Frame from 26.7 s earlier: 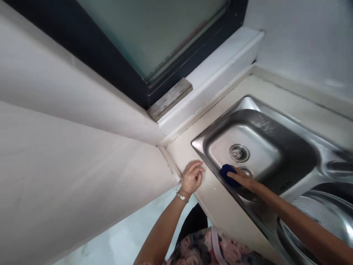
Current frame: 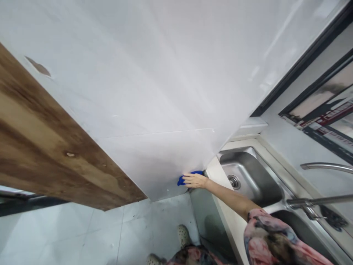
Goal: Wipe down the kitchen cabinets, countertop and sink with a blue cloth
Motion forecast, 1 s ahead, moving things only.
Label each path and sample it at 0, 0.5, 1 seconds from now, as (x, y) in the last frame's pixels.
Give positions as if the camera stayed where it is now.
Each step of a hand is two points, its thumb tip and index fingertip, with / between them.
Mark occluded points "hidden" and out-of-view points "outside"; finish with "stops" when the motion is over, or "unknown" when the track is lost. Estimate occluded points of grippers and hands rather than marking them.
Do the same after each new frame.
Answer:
blue cloth: (190, 177) (218, 152) (158, 136)
right hand: (188, 185)/(186, 187) (214, 161)/(211, 154) (153, 149)/(152, 135)

